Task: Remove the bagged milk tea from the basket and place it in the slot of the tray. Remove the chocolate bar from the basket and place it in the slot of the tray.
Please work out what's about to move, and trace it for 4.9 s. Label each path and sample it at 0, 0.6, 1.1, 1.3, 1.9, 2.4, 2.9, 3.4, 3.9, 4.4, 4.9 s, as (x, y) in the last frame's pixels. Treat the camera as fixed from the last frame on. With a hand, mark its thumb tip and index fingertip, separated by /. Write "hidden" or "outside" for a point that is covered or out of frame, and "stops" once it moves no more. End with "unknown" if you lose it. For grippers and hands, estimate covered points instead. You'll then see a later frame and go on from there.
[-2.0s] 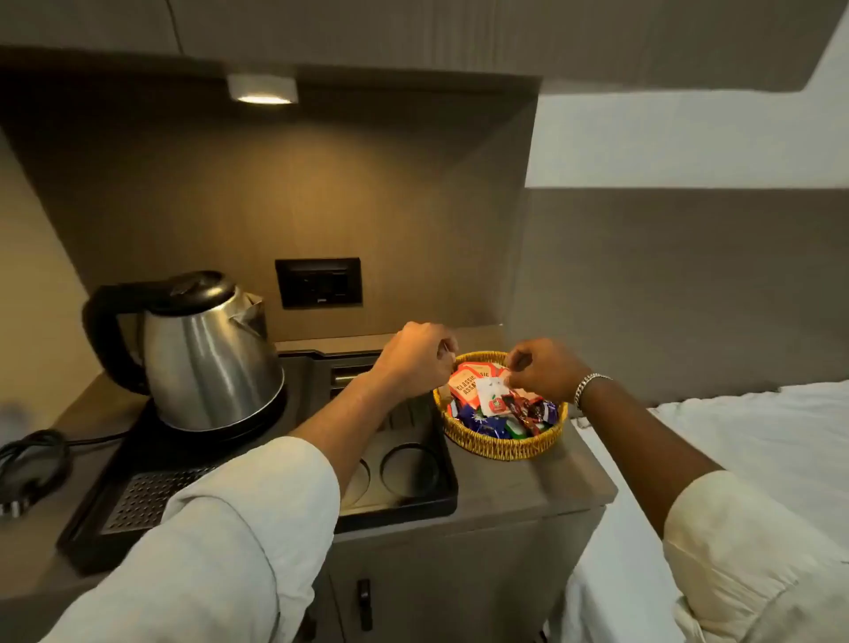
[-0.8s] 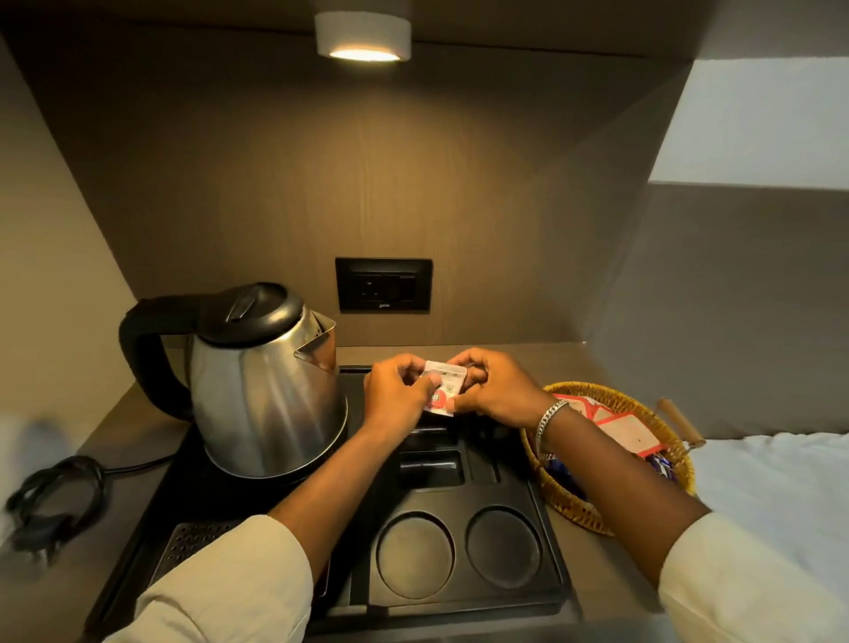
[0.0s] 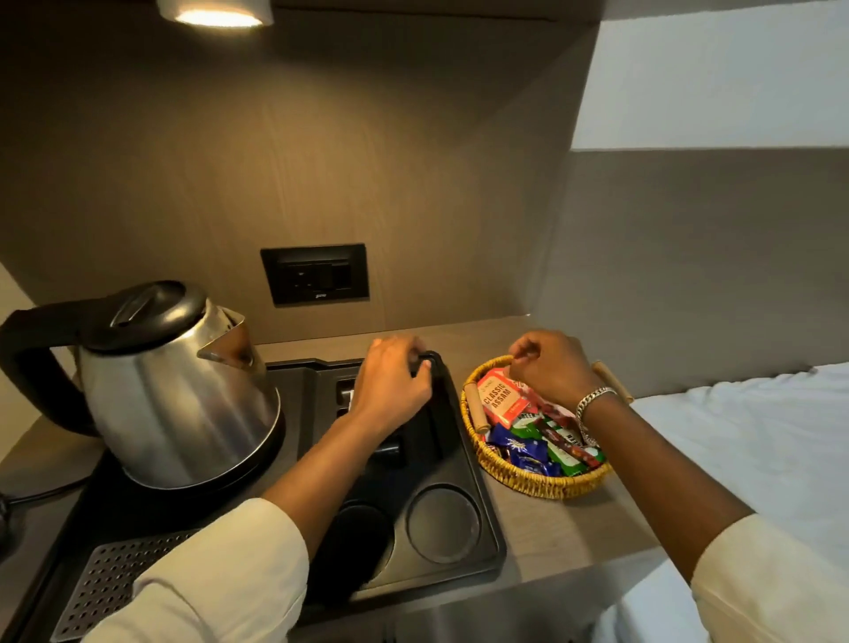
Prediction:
white tea sachets with red logo: (373, 397) (369, 414) stops
orange Classic Assam tea packets: (500, 396) (510, 380) (457, 316) (412, 329) (366, 332) (366, 369) stops
red-brown chocolate bar sticks: (564, 437) (564, 437) (564, 437) (564, 437) (564, 437) (564, 437) (565, 431) (567, 424) (554, 375) (420, 369) (417, 387)
left hand: (429, 362)/(426, 349) (464, 368)/(468, 344) (448, 331)/(435, 305) (391, 330)/(392, 318) (349, 322)/(351, 322) (359, 367)/(339, 355) (464, 348)/(470, 339) (549, 428)/(545, 411) (521, 363)/(528, 346) (393, 354)/(395, 332) (410, 326)/(410, 354)
right hand: (508, 369)/(511, 356) (507, 384)/(520, 344) (463, 319)/(472, 292) (422, 333)/(428, 295) (396, 343)/(387, 332) (384, 379)/(379, 372) (500, 367)/(488, 360) (584, 432)/(574, 426) (555, 372)/(562, 367) (437, 378)/(441, 369) (424, 395)/(439, 379)

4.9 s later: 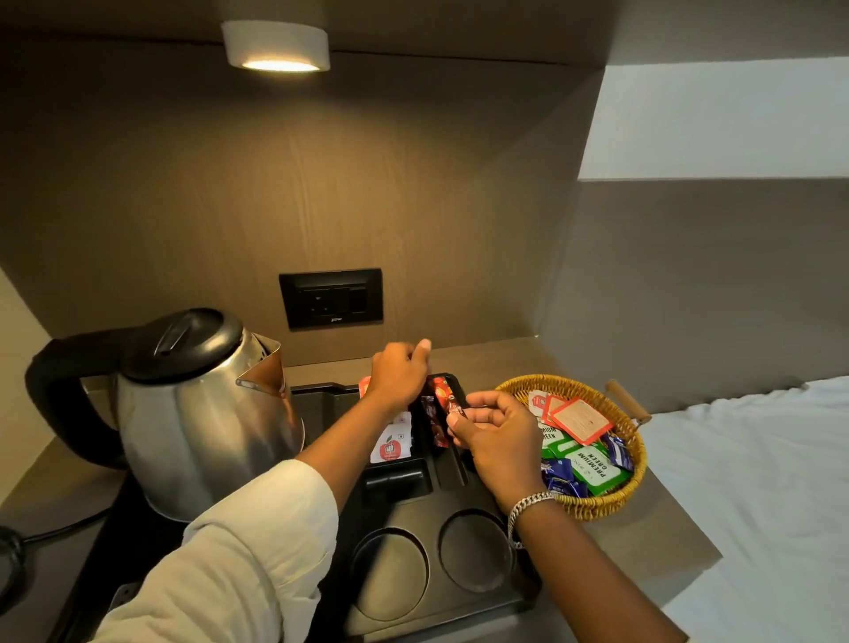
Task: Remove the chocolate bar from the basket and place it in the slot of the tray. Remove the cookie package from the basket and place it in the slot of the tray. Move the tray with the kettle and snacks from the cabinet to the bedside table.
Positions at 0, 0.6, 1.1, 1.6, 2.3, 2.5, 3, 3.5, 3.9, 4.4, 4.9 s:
white tea sachets with red logo: (391, 440) (391, 440) (391, 440) (391, 440) (391, 440) (391, 440) (391, 440) (391, 440) (391, 440) (391, 440) (393, 458)
orange Classic Assam tea packets: (365, 387) (365, 387) (365, 387) (365, 387) (365, 387) (365, 387) (365, 387) (365, 387) (365, 387) (365, 387) (387, 416)
red-brown chocolate bar sticks: (442, 408) (443, 432) (438, 427) (438, 427) (438, 427) (438, 427) (438, 427) (438, 427) (438, 427) (438, 427) (450, 460)
blue cookie package: (561, 477) (561, 477) (561, 477) (558, 477) (459, 426) (408, 471) (409, 477) (389, 489) (396, 488) (396, 488) (401, 509)
black compartment tray: (325, 517) (325, 517) (325, 517) (325, 517) (325, 517) (325, 517) (325, 517) (325, 517) (325, 517) (325, 517) (315, 553)
left hand: (432, 347)/(431, 375) (458, 413)/(445, 409) (568, 392)/(559, 398) (554, 459)/(554, 440) (446, 435)/(439, 422) (397, 479)/(387, 463) (414, 467)/(410, 466) (371, 485)/(352, 469) (185, 541)/(181, 551) (91, 545)/(85, 529) (96, 584)/(123, 582)
right hand: (451, 416)/(465, 400) (442, 453)/(447, 449) (588, 446)/(585, 443) (566, 467)/(581, 470) (563, 484)/(576, 494) (573, 446)/(583, 457) (423, 469)/(430, 455) (405, 477)/(421, 459) (486, 495)/(484, 491) (476, 487)/(500, 526) (492, 503)/(501, 517)

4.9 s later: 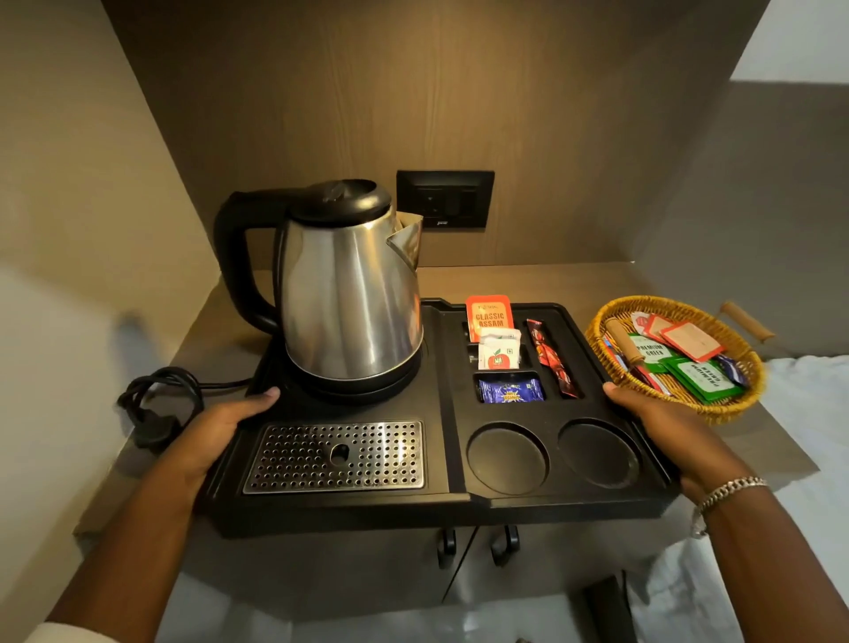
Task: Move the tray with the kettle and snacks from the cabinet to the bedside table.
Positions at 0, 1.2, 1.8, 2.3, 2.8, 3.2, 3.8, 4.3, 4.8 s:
white tea sachets with red logo: (499, 350) (717, 602) outside hidden hidden hidden hidden hidden outside
orange Classic Assam tea packets: (490, 316) (673, 506) outside hidden hidden hidden hidden hidden outside
red-brown chocolate bar sticks: (552, 358) outside outside hidden hidden hidden hidden hidden outside
blue cookie package: (509, 390) outside hidden hidden hidden hidden hidden hidden outside
black compartment tray: (438, 411) outside outside hidden hidden hidden hidden outside outside
steel electric kettle: (350, 289) (447, 603) hidden hidden hidden hidden hidden outside outside
left hand: (283, 399)/(289, 409) outside unknown
right hand: (601, 391)/(602, 407) outside unknown

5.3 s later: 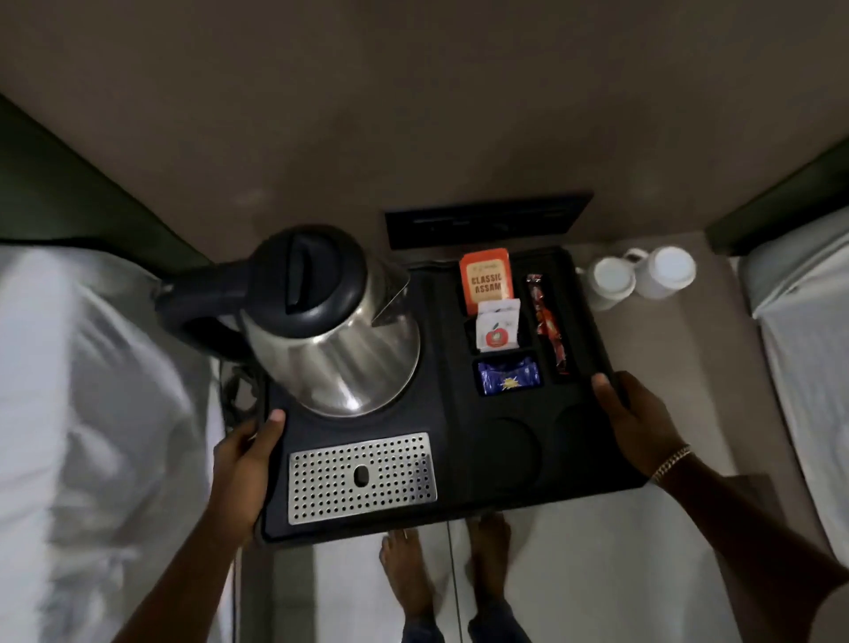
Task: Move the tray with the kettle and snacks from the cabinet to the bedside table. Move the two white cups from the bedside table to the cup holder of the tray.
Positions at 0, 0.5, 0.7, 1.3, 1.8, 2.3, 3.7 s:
orange Classic Assam tea packets: (486, 278) (494, 284) (495, 285) (501, 292) stops
black compartment tray: (444, 395) (451, 384) stops
steel electric kettle: (329, 322) (359, 317) (362, 320) (366, 336) stops
white cup: (609, 282) (609, 282) (609, 282) (609, 282) (609, 282) (623, 281) (508, 444)
white cup: (665, 272) (665, 272) (665, 272) (665, 272) (665, 272) (672, 274) (573, 439)
left hand: (282, 414)/(294, 421) (306, 390)/(308, 411) (306, 390)/(302, 411) (339, 423)/(337, 437) (598, 327)/(588, 316) (643, 303)/(621, 256) (527, 484)/(503, 417)
right hand: (593, 378)/(595, 402) (585, 375)/(593, 398) (587, 380)/(598, 405) (596, 371)/(605, 369) (683, 298)/(689, 276) (647, 294)/(685, 259) (552, 471)/(587, 416)

